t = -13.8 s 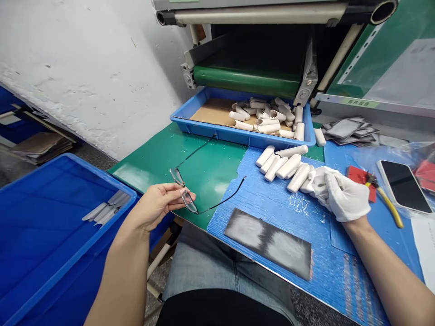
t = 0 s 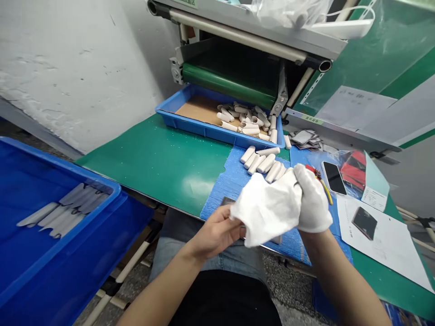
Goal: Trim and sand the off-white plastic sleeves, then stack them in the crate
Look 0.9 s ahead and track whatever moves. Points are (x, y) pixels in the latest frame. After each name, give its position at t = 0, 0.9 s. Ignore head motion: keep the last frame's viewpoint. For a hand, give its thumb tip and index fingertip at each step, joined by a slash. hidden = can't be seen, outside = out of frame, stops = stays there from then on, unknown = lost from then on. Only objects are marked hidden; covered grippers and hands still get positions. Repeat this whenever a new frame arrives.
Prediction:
loose white cotton glove: (267, 208) (236, 204)
left hand: (246, 214)/(256, 215) (227, 203)/(230, 206)
right hand: (293, 165)/(289, 183) (243, 203)/(252, 220)

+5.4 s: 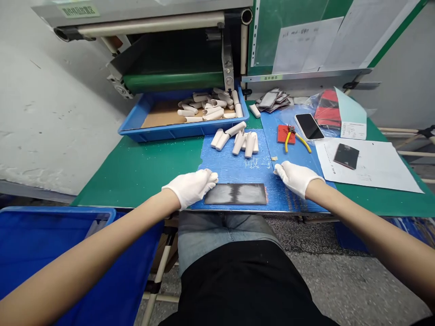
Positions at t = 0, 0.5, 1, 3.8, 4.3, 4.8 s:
off-white plastic sleeve: (209, 180) (211, 190) (214, 190) hidden hidden (215, 195)
off-white plastic sleeve: (279, 170) (268, 183) (253, 200) hidden hidden (256, 194)
left hand: (214, 182)/(209, 183) (215, 193)/(209, 190) (215, 196)/(210, 192) unknown

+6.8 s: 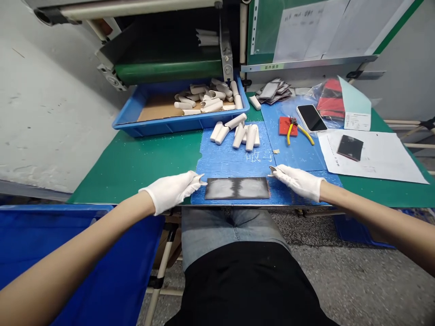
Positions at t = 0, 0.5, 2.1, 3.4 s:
off-white plastic sleeve: (209, 188) (214, 189) hidden (227, 187)
off-white plastic sleeve: (278, 173) (257, 189) (261, 189) (247, 185)
right hand: (272, 176)/(275, 178) (253, 189)/(259, 187) (248, 193)/(250, 183) (245, 189)/(244, 178)

